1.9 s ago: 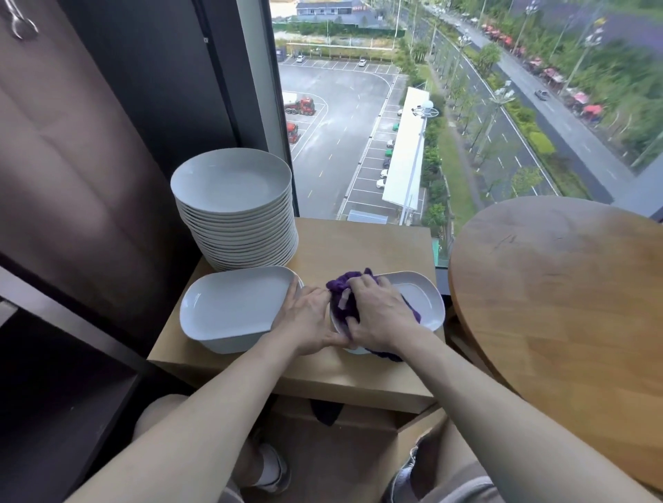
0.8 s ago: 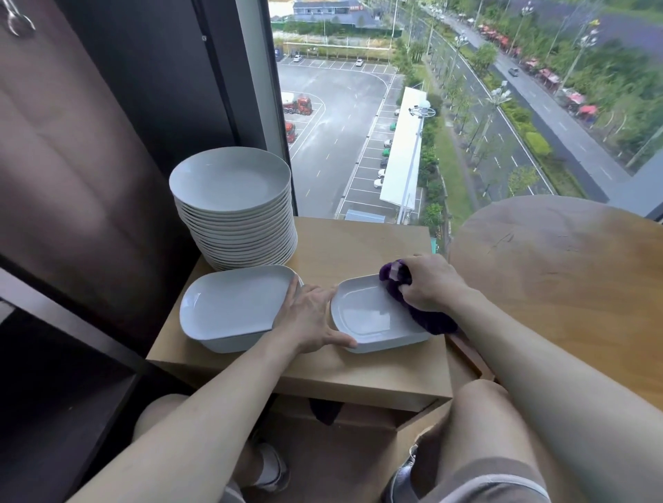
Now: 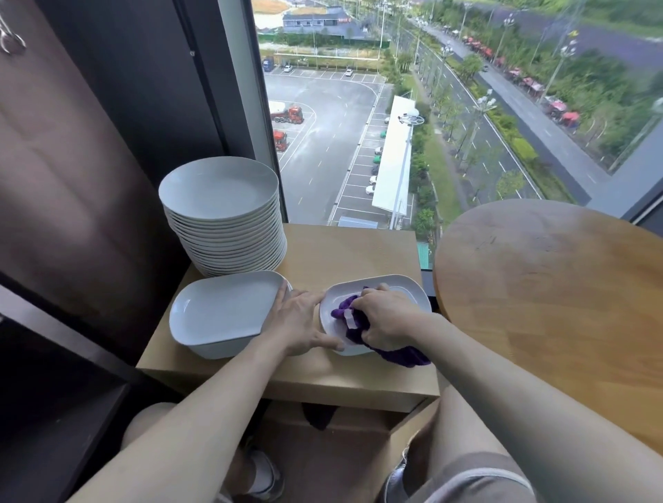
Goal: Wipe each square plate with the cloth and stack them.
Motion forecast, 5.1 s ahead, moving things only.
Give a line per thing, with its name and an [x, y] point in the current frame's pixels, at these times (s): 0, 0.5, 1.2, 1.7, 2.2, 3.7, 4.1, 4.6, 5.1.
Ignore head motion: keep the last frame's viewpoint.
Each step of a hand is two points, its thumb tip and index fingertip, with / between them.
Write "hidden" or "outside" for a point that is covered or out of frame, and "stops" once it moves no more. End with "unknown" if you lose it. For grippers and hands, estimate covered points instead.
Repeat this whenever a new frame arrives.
purple cloth: [371, 332] [407, 306] [360, 338] [423, 320] [373, 313] [413, 334] [395, 372] [389, 378] [361, 387]
white rounded rectangular plate: [375, 310] [375, 310] [375, 310] [375, 310] [375, 310] [375, 310] [376, 310] [357, 301] [238, 293]
left hand: [351, 342]/[329, 283] [352, 341]/[332, 281] [352, 344]/[332, 298] [351, 341]/[329, 281] [350, 341]/[332, 283] [337, 323]/[322, 337] [327, 335]/[328, 343] [313, 309]/[301, 314] [185, 312]/[169, 324]
right hand: [360, 328]/[360, 322] [393, 288]/[401, 286] [344, 338]/[346, 320] [405, 306]/[407, 299] [354, 294]/[361, 282] [404, 310]/[414, 302] [386, 350]/[396, 335] [378, 357]/[388, 337] [348, 371]/[358, 349]

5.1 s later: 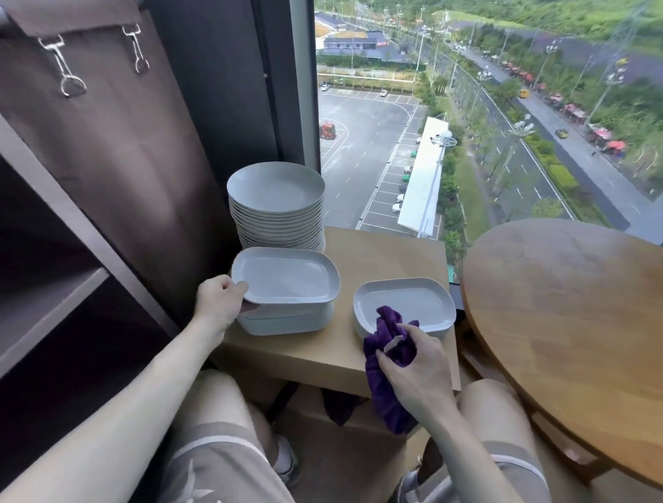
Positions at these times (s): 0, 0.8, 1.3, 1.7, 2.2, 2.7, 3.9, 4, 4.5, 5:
purple cloth: [388, 367] [389, 370] [437, 306] [424, 303] [389, 305] [383, 319] [411, 306] [395, 306] [389, 325] [432, 316]
white rounded rectangular plate: [286, 276] [278, 289] stops
left hand: [240, 288]/[229, 295] [236, 305]/[223, 313] [374, 334]/[360, 278] [376, 331]/[360, 280] [379, 331]/[361, 288] [380, 332]/[363, 301] [379, 334]/[352, 291] [381, 334]/[353, 291] [379, 337]/[364, 300] [376, 340]/[360, 301]
right hand: [378, 352]/[388, 333] [380, 355]/[388, 339] [429, 291]/[435, 273] [412, 286]/[414, 278] [374, 284]/[381, 280] [373, 316]/[375, 312] [403, 291]/[406, 275] [388, 293]/[387, 273] [388, 325]/[373, 307] [424, 301]/[423, 291]

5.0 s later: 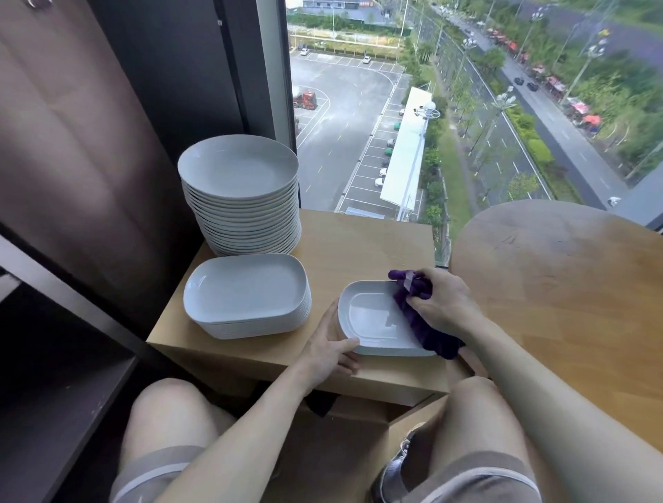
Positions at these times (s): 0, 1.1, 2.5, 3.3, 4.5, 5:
purple cloth: [420, 313] [424, 312] [429, 305] [374, 312] [448, 345] [427, 368]
left hand: [358, 341]/[341, 297] [358, 342]/[339, 298] [359, 343]/[339, 295] [358, 336]/[352, 297] [337, 325]/[332, 302] [331, 308]/[339, 288]
right hand: [412, 296]/[410, 285] [419, 305]/[412, 299] [423, 302]/[417, 298] [376, 332]/[362, 312] [443, 338]/[449, 310] [425, 364]/[427, 331]

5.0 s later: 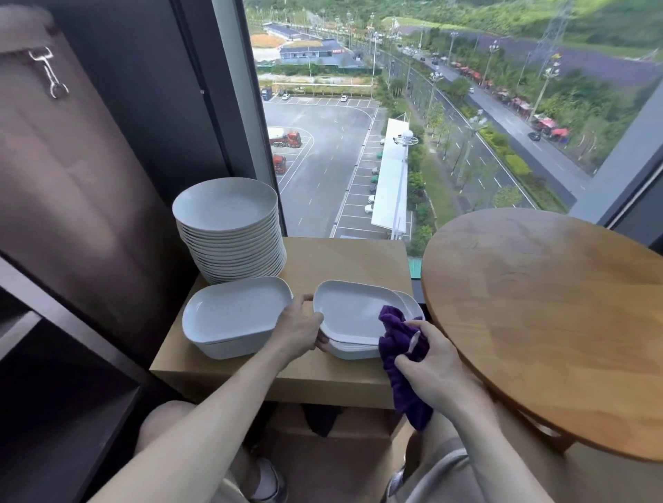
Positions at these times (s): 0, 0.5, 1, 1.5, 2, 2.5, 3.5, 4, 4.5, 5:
purple cloth: [402, 361] [384, 373] [379, 376] [374, 378] [412, 339] [394, 327] [351, 310] [402, 328] [343, 335] [375, 312]
white rounded rectangular plate: [363, 312] [251, 286] [237, 304] stops
left hand: [314, 318]/[321, 301] [195, 305]/[199, 289] [179, 327]/[187, 306] [229, 312]/[228, 291] [365, 361]/[322, 300] [358, 354]/[326, 303] [357, 353]/[335, 306] [357, 352]/[332, 301] [350, 354]/[333, 299] [356, 357]/[331, 303]
right hand: [400, 358]/[398, 328] [382, 371]/[380, 340] [380, 376]/[375, 345] [374, 375]/[371, 346] [407, 333]/[406, 307] [383, 337]/[390, 303] [341, 317]/[340, 303] [397, 333]/[392, 313] [341, 333]/[325, 319] [372, 312]/[366, 292]

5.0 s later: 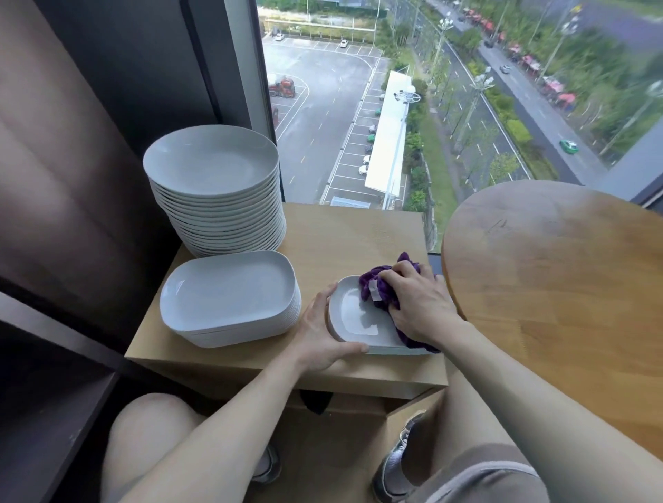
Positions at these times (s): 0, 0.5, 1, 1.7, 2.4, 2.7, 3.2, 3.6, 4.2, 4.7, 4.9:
purple cloth: [392, 298] [414, 337] [354, 301] [419, 320] [353, 301] [385, 296] [405, 335] [358, 325] [381, 305] [417, 341] [419, 347]
right hand: [389, 298]/[382, 273] [407, 328]/[395, 303] [353, 314]/[338, 287] [415, 317]/[417, 295] [350, 312]/[338, 289] [382, 297]/[381, 271] [402, 331]/[395, 302] [356, 325]/[340, 301] [379, 301]/[373, 273] [410, 334]/[418, 307] [413, 339]/[423, 305]

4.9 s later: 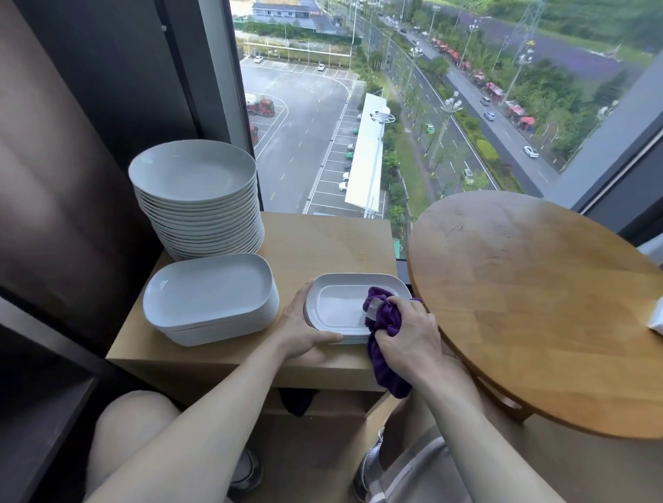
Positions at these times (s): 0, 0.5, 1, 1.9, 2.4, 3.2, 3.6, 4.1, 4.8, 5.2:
purple cloth: [385, 337] [384, 340] [389, 332] [349, 341] [353, 347] [410, 336] [391, 317] [351, 295] [327, 312] [328, 310]
white rounded rectangular plate: [359, 304] [358, 300] [336, 295] [207, 282] [214, 283] [209, 288] stops
left hand: [341, 339]/[314, 281] [341, 334]/[311, 270] [285, 291]/[299, 292] [137, 310]/[145, 314] [157, 297]/[135, 287] [318, 326]/[307, 278] [315, 331]/[305, 286] [321, 330]/[305, 288] [350, 351]/[320, 289] [346, 350]/[321, 287]
right hand: [380, 330]/[389, 299] [382, 333]/[386, 304] [391, 322]/[395, 293] [351, 331]/[346, 307] [354, 336]/[349, 311] [410, 322]/[409, 299] [389, 303]/[388, 283] [344, 294]/[344, 279] [326, 316]/[307, 299] [326, 313]/[308, 297]

